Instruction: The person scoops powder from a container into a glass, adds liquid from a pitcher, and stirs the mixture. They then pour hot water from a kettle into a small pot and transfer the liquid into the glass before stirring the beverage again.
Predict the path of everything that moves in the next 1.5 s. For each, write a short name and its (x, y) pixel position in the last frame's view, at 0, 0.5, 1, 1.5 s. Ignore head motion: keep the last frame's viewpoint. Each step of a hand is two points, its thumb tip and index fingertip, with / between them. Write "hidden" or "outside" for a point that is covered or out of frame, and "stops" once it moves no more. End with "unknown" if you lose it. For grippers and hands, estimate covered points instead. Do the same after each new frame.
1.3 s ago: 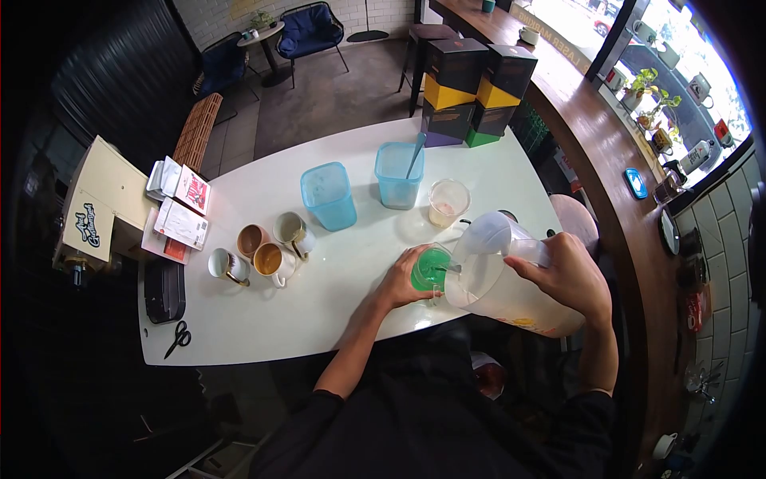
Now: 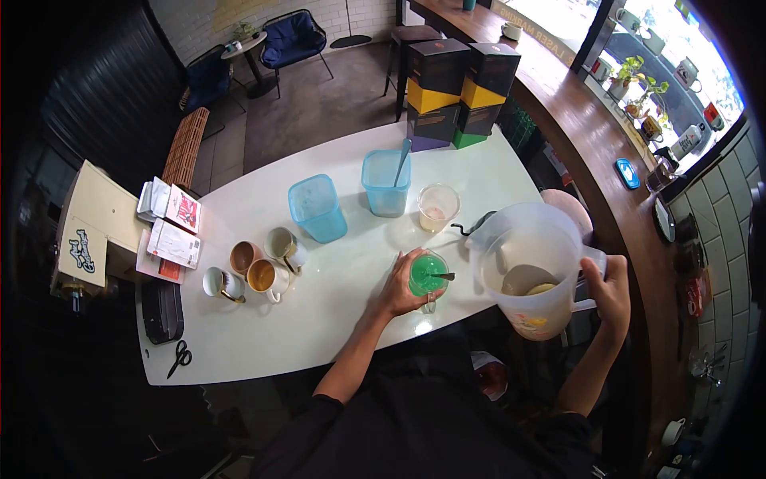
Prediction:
translucent plastic pitcher: (531, 271) (579, 234) (560, 195) (558, 190)
right hand: (580, 252)/(587, 278) (627, 246)/(615, 275) (605, 219)/(592, 244) (594, 230)/(599, 238)

